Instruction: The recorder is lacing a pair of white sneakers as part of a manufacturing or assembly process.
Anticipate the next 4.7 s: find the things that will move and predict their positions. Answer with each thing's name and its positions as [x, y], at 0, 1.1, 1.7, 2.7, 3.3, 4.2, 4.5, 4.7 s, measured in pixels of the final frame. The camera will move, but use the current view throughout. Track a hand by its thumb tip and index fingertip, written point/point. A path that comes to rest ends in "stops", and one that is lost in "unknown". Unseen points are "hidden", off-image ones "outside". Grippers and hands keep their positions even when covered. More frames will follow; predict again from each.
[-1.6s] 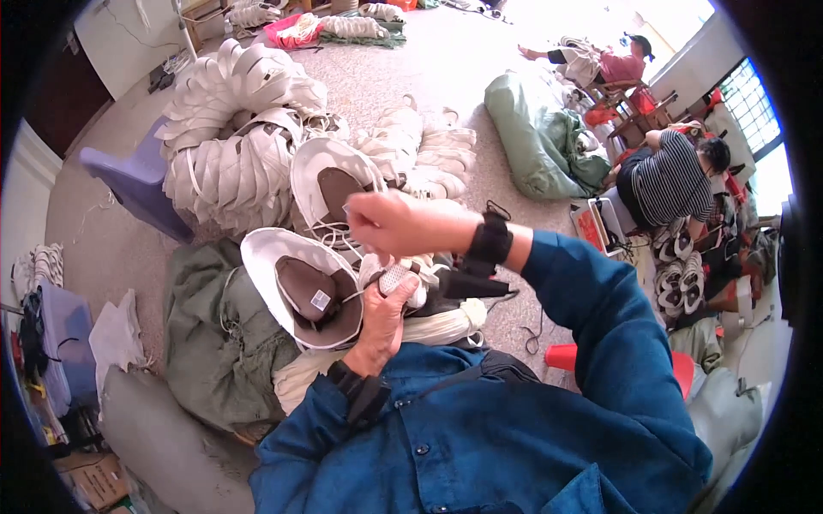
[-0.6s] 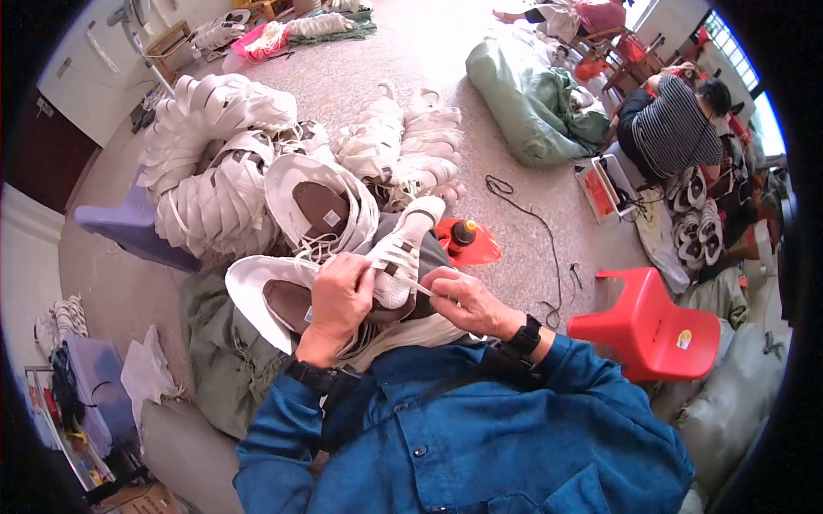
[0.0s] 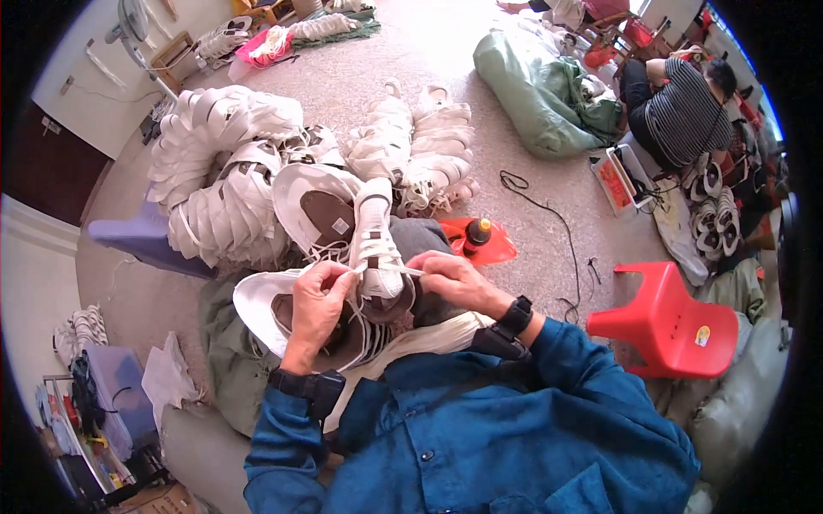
white sneaker upper: [378, 254] [379, 237] [377, 239] [372, 237] [375, 250] [374, 239] [375, 244] [381, 249]
white shoelace: [383, 266] [432, 252] [390, 259] [390, 263] [377, 259] [385, 261] [385, 280] [385, 266]
left hand: [353, 275]/[351, 278] [407, 278]/[398, 268] [406, 278]/[397, 266] [386, 281]/[385, 281] [359, 304]/[351, 291] [377, 295]/[377, 292] [316, 379]/[317, 379] [358, 347]/[347, 333]
right hand: [424, 282]/[428, 286] [592, 197]/[584, 199] [415, 264]/[413, 266] [411, 285]/[413, 260] [410, 256]/[412, 252] [408, 274]/[415, 263] stops

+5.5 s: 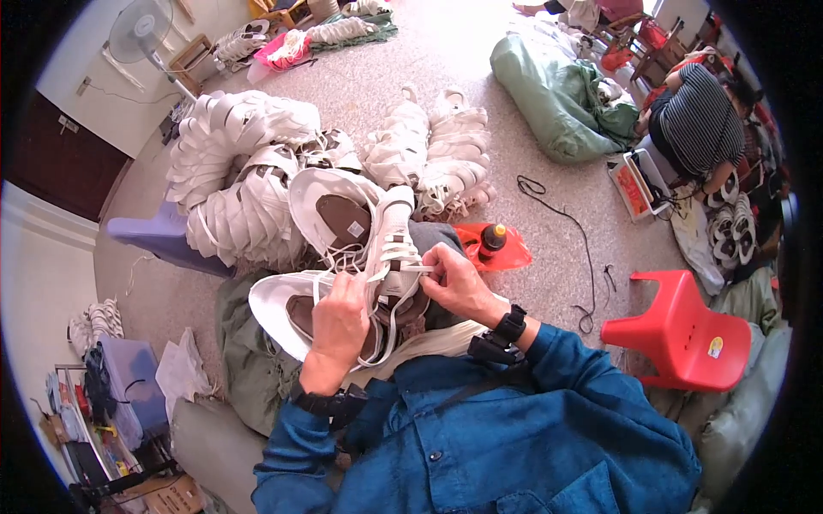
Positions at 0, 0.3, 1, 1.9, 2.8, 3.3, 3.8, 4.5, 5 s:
white sneaker upper: [392, 251] [388, 233] [396, 255] [393, 252] [393, 244] [398, 255] [394, 253] stops
white shoelace: [392, 267] [376, 275] [408, 255] [396, 258] [392, 260] [427, 265] [414, 266] [404, 272] [406, 278]
left hand: [363, 291]/[366, 276] [371, 311]/[377, 285] [358, 275]/[363, 268] [370, 265]/[370, 263] [378, 279]/[372, 266] [376, 279]/[364, 256] [375, 281]/[368, 259] [352, 293]/[356, 278] [400, 297]/[397, 283]
right hand: [424, 281]/[429, 266] [387, 288]/[377, 264] [484, 218]/[471, 222] [437, 268]/[427, 255] [413, 277]/[415, 271] [550, 264]/[552, 264] [492, 256]/[494, 243] [451, 272]/[461, 277] [461, 298]/[463, 302]

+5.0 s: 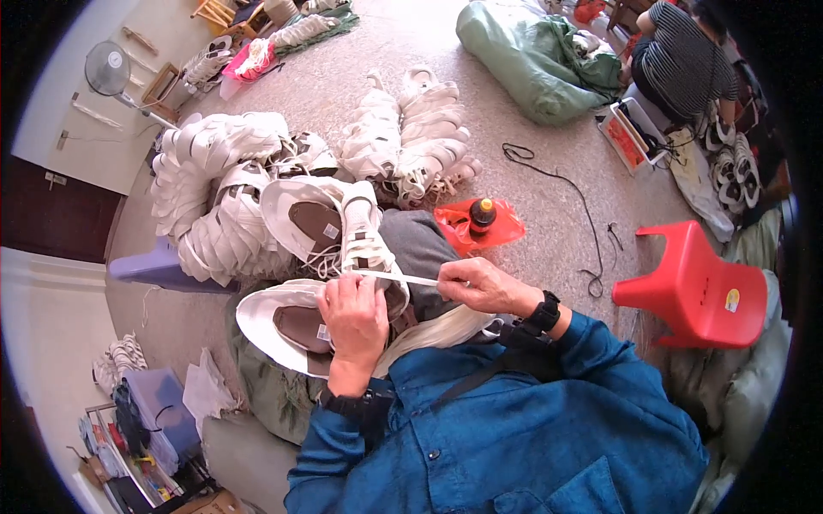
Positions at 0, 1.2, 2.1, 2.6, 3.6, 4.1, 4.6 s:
white shoelace: [383, 275] [408, 260] [412, 284] [417, 312] [379, 271] stops
left hand: [381, 294]/[375, 281] [404, 284]/[394, 279] [365, 261]/[361, 257] [384, 287]/[381, 272] [389, 298]/[386, 285] [388, 282]/[388, 273] [391, 282]/[390, 275]
right hand: [442, 287]/[447, 291] [548, 186]/[535, 193] [456, 357]/[453, 362] [461, 386]/[460, 393] [413, 270]/[415, 267] [409, 276]/[410, 270] [404, 280]/[406, 271]

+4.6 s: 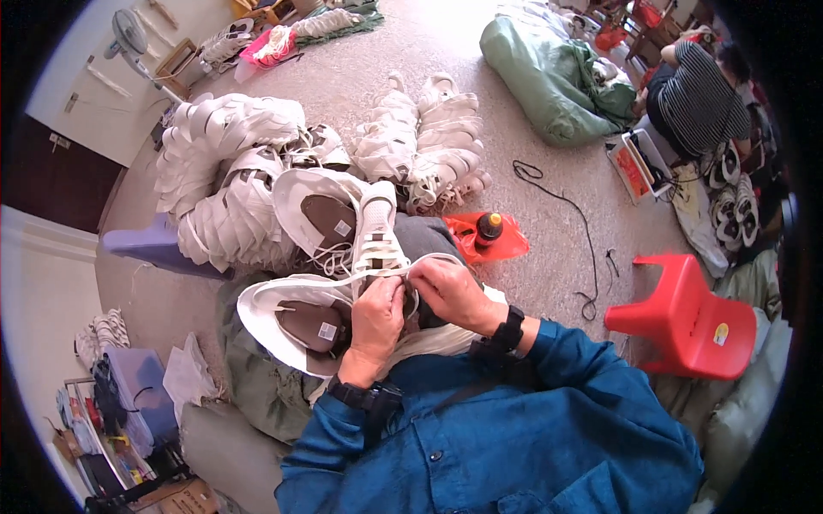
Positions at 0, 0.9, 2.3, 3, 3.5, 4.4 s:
white sneaker upper: [378, 247] [374, 253] [361, 241] [378, 260] [381, 258] [388, 289]
white shoelace: [386, 270] [378, 270] [349, 290] [388, 261] [393, 253] [345, 271]
left hand: [400, 285]/[399, 278] [372, 298]/[368, 297] [331, 315]/[330, 290] [347, 279]/[346, 278] [360, 269]/[361, 270] [370, 272]/[366, 272]
right hand: [414, 285]/[417, 276] [414, 283]/[422, 275] [374, 287]/[360, 265] [466, 204]/[455, 211] [464, 207]/[450, 214] [302, 255]/[297, 246]

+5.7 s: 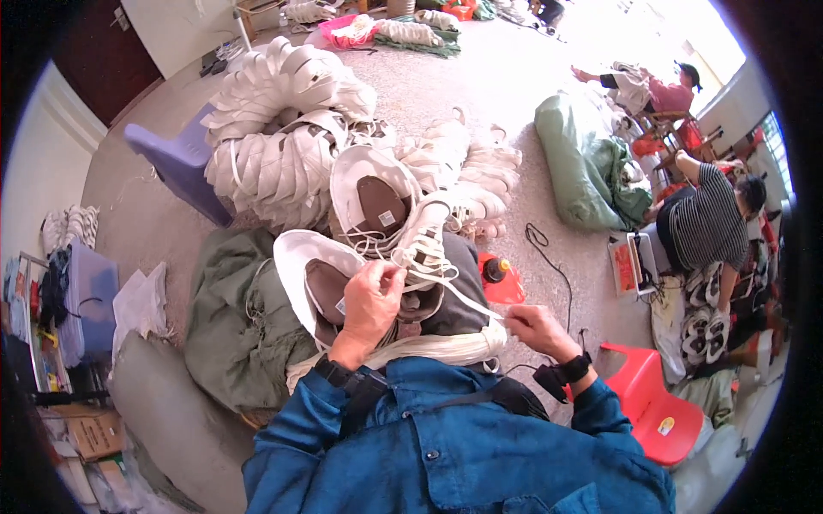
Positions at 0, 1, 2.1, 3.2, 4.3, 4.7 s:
white shoelace: [435, 272] [426, 274] [434, 282] [435, 281] [417, 268] [421, 284]
left hand: [402, 272]/[395, 270] [413, 268]/[413, 270] [425, 281]/[426, 271] [423, 277]/[425, 270] [391, 257]/[392, 249] [401, 271]/[402, 269]
right hand: [507, 320]/[511, 322] [443, 304]/[448, 302] [459, 313]/[464, 314] [460, 314]/[465, 313] [430, 356]/[435, 355] [456, 342]/[463, 340]

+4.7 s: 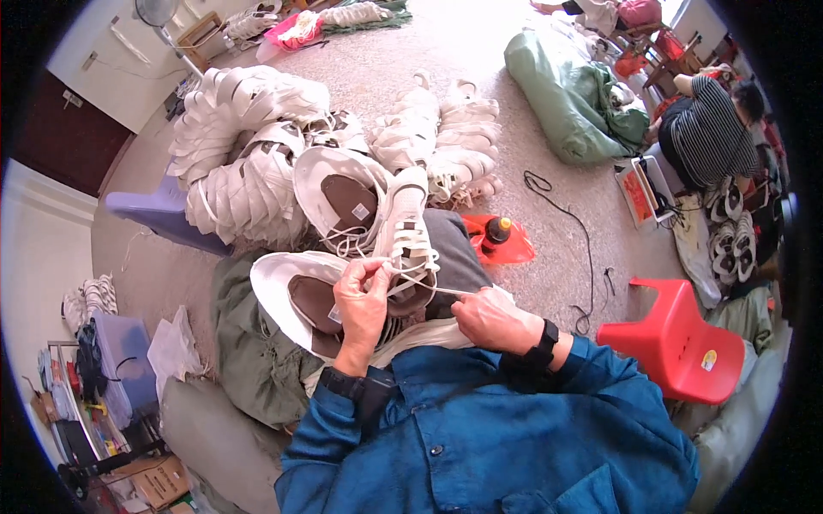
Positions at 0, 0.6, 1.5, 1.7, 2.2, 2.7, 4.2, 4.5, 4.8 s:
white sneaker upper: [405, 242] [402, 240] [411, 241] [417, 252] [402, 247] [297, 263] hidden hidden hidden
white shoelace: [409, 271] [401, 263] [409, 263] [408, 265] [379, 260] [330, 267] hidden hidden hidden
bundle of stacked white shoe uppers: [309, 269] [309, 269] [309, 269] [309, 269] [309, 269] [309, 269] [268, 321] [293, 353] [279, 379]
left hand: [384, 264]/[385, 261] [383, 272]/[374, 264] [382, 272]/[374, 264] [377, 276]/[373, 265] [362, 282]/[355, 270] [389, 360]/[390, 341] [176, 431]/[193, 427] [218, 448]/[197, 430] [223, 444]/[203, 417]
right hand: [460, 323]/[467, 319] [430, 288]/[436, 266] [445, 264]/[442, 262] [446, 277]/[443, 278] [438, 270]/[425, 257] [328, 320]/[320, 309] [436, 227]/[426, 225] [402, 271]/[387, 255] [365, 330]/[330, 299]

